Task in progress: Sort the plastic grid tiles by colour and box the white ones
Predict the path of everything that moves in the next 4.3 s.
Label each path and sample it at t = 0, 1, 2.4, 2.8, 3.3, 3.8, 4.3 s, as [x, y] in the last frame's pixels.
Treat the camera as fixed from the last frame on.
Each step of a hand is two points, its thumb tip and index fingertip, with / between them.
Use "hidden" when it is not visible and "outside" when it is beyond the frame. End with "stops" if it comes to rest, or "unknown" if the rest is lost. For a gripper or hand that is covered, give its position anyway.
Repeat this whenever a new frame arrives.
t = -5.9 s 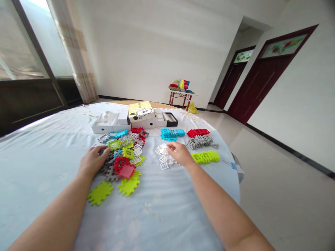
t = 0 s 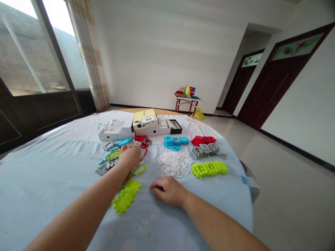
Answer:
white grid tile: [142, 153] [140, 162] hidden hidden hidden hidden hidden
left hand: [144, 157]/[140, 156] [140, 160]/[141, 161] [152, 155]/[152, 154] [145, 161]/[145, 160] [143, 164]/[144, 163] [140, 165]/[140, 165] [139, 163]/[142, 162]
right hand: [155, 191]/[149, 191] [156, 190]/[150, 190] [160, 189]/[153, 188] [157, 189]/[151, 189] [160, 185]/[155, 185] [164, 182]/[160, 183] [164, 180]/[162, 181]

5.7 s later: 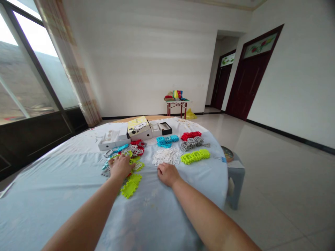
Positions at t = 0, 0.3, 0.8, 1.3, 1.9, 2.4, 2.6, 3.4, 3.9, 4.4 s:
lime green window tile: [135, 160] [133, 161] [136, 160] [135, 160] [174, 147] hidden hidden hidden hidden hidden
solid lime green tile: [129, 189] [129, 189] [129, 189] [129, 189] [129, 189] [129, 189] [129, 189] [129, 189] [129, 189] [134, 178]
left hand: [134, 163]/[130, 161] [134, 165]/[130, 161] [138, 163]/[131, 160] [136, 163]/[131, 159] [174, 151]/[173, 139] [195, 153]/[196, 143] [177, 146]/[176, 141] [144, 186]/[144, 167] [141, 167]/[140, 161] [133, 185]/[136, 173]

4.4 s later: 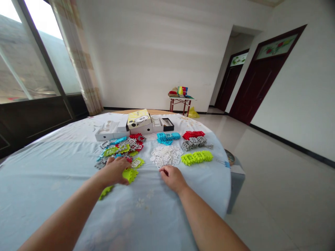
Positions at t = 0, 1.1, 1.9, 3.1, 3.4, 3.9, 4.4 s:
solid lime green tile: [129, 174] [146, 164] hidden hidden hidden hidden hidden
white grid tile: [136, 163] [136, 163] [136, 163] [133, 164] [136, 160] [141, 154] [145, 149]
left hand: [128, 182]/[132, 170] [145, 168]/[145, 156] [188, 153]/[182, 146] [133, 167]/[134, 165] [130, 163]/[131, 164] [129, 160]/[129, 159] [146, 150]/[146, 150]

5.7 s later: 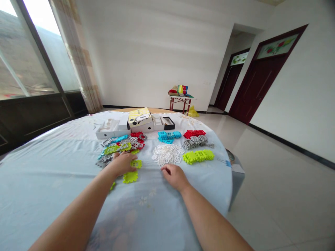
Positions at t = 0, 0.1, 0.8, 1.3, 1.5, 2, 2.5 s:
lime green window tile: [137, 165] [138, 163] [148, 158] [146, 157] [155, 149] [204, 145] hidden
left hand: [136, 169]/[137, 160] [138, 167]/[138, 162] [146, 162]/[143, 154] [146, 159]/[146, 150] [155, 154]/[153, 145] [206, 148]/[201, 142] [207, 143]/[201, 141]

